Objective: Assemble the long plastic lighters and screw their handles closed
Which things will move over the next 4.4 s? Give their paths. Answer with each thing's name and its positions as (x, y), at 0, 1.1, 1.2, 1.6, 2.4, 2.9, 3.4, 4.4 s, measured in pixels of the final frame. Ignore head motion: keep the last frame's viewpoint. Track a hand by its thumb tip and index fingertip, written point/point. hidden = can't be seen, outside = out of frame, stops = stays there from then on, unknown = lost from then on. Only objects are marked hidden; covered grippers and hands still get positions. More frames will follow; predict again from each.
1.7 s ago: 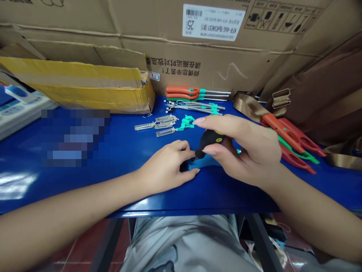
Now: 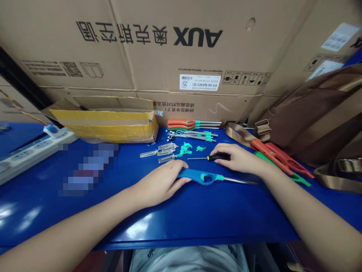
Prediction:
blue long lighter: (205, 178) (218, 129) (218, 131) (218, 130) (189, 132) stops
red handle base shell: (280, 162) (280, 162) (280, 162) (280, 162) hidden hidden (277, 172) (207, 184)
red handle cover shell: hidden hidden hidden hidden hidden hidden (275, 173) (206, 185)
bunch of metal nozzle tubes: (192, 135) (199, 136) (199, 137) (200, 137) (200, 146) (200, 146) (202, 141) (194, 142)
left hand: (190, 179)/(188, 174) (197, 143)/(197, 135) (198, 138)/(196, 134) (196, 138)/(195, 134) (196, 146)/(195, 143) (197, 148)/(196, 142) (199, 143)/(197, 137) (197, 191)/(198, 170)
right hand: (214, 161)/(210, 159) (225, 136)/(225, 140) (225, 137)/(225, 140) (223, 137)/(224, 140) (201, 134)/(197, 133) (215, 132)/(212, 133) (251, 157)/(252, 153) (216, 195)/(210, 175)

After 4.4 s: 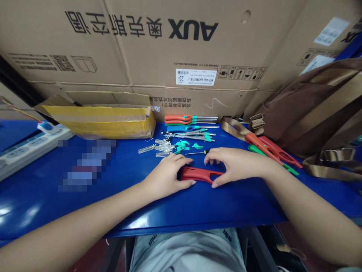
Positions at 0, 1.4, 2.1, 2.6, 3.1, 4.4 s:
red handle base shell: (203, 175) (202, 156) (200, 179) (199, 179) (199, 175) (200, 175)
red handle cover shell: (203, 177) (201, 173) (191, 162) (194, 160) stops
left hand: (193, 182)/(194, 163) (189, 178)/(193, 152) (185, 168)/(187, 156) (194, 188)/(195, 175) (194, 183)/(195, 174) (193, 182)/(195, 174)
right hand: (211, 185)/(206, 167) (207, 147)/(208, 154) (202, 177)/(202, 175) (210, 151)/(208, 150) (216, 153)/(212, 152) (210, 145)/(211, 145)

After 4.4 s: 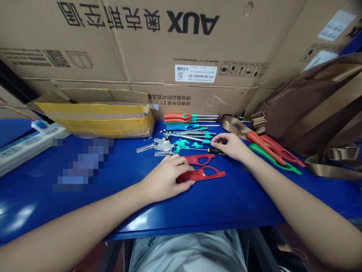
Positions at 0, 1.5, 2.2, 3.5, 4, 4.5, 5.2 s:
red handle base shell: (200, 175) (196, 173) (196, 173) (188, 168) stops
metal nozzle tube with teal collar: (199, 140) (204, 164) (199, 164) (209, 168) (207, 168) (207, 169) (204, 170)
left hand: (193, 182)/(195, 174) (188, 152)/(192, 158) (192, 161)/(196, 168) (179, 175)/(182, 169) (182, 176)/(191, 160) (184, 177)/(188, 163) (184, 174)/(191, 166)
right hand: (210, 144)/(211, 144) (203, 165)/(199, 163) (199, 171)/(196, 166) (216, 169)/(214, 168) (207, 168)/(209, 168) (207, 168)/(210, 170) (202, 174)/(200, 172)

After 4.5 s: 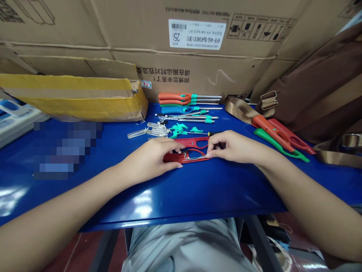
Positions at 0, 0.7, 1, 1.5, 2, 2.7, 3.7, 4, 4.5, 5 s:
metal nozzle tube with teal collar: (206, 156) (203, 158) (202, 158) (202, 159) (202, 159) (201, 161) (202, 161) (201, 162) (200, 164) (200, 166)
left hand: (180, 165)/(186, 150) (181, 162)/(188, 153) (180, 162)/(188, 153) (180, 164)/(188, 155) (182, 163)/(189, 154) (182, 163)/(186, 157) (182, 167)/(185, 163) (183, 169)/(186, 164) stops
right hand: (206, 155)/(210, 157) (200, 162)/(198, 160) (200, 162)/(199, 159) (200, 163)/(199, 159) (203, 164)/(199, 162) (204, 166)/(203, 168) (203, 164)/(199, 163) (204, 166)/(200, 165) (204, 161)/(199, 165) (204, 162)/(201, 166)

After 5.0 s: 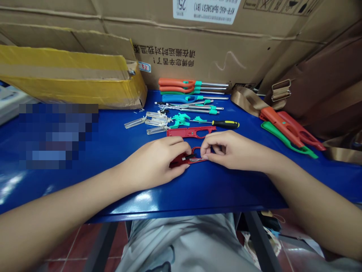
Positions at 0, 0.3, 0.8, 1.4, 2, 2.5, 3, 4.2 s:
metal nozzle tube with teal collar: (203, 159) (203, 160) (203, 160) (203, 158) (209, 159) (213, 158) stops
teal plastic trigger: (199, 119) (199, 119) (199, 119) (199, 119) (199, 119) (202, 121) (205, 125) (203, 120)
left hand: (184, 165)/(190, 158) (187, 165)/(191, 158) (187, 159)/(192, 157) (185, 156)/(191, 155) (187, 162)/(191, 156) (187, 163)/(191, 156) (188, 162)/(192, 156) (187, 157)/(191, 147)
right hand: (207, 155)/(204, 160) (206, 157)/(204, 158) (211, 156)/(204, 159) (206, 159)/(206, 161) (203, 137)/(197, 137) (207, 129)/(201, 122) (211, 126)/(205, 125) (211, 121)/(210, 125)

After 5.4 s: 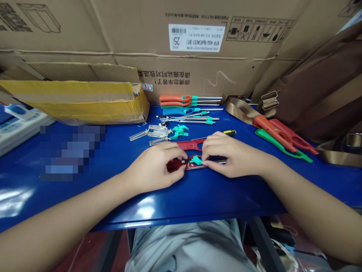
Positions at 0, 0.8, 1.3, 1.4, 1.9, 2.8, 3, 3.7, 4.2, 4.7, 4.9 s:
metal nozzle tube with teal collar: (208, 164) (203, 166) (202, 167) (202, 167) (202, 166) (203, 168) (203, 169) (202, 167) (204, 170) (203, 166) (203, 166)
left hand: (183, 166)/(188, 161) (185, 163)/(190, 163) (186, 163)/(190, 164) (186, 163)/(190, 162) (186, 162)/(192, 161) (186, 170)/(195, 163) (187, 170)/(193, 164) (188, 172)/(192, 165) (189, 173)/(193, 167) (189, 171)/(191, 165) (188, 169)/(190, 163)
right hand: (205, 163)/(207, 167) (205, 164)/(206, 167) (204, 165)/(204, 168) (203, 165)/(204, 167) (204, 165)/(205, 168) (207, 165)/(209, 170) (205, 166)/(206, 170) (206, 163)/(208, 169) (205, 165)/(206, 170) (200, 163)/(205, 163) (203, 163)/(201, 163)

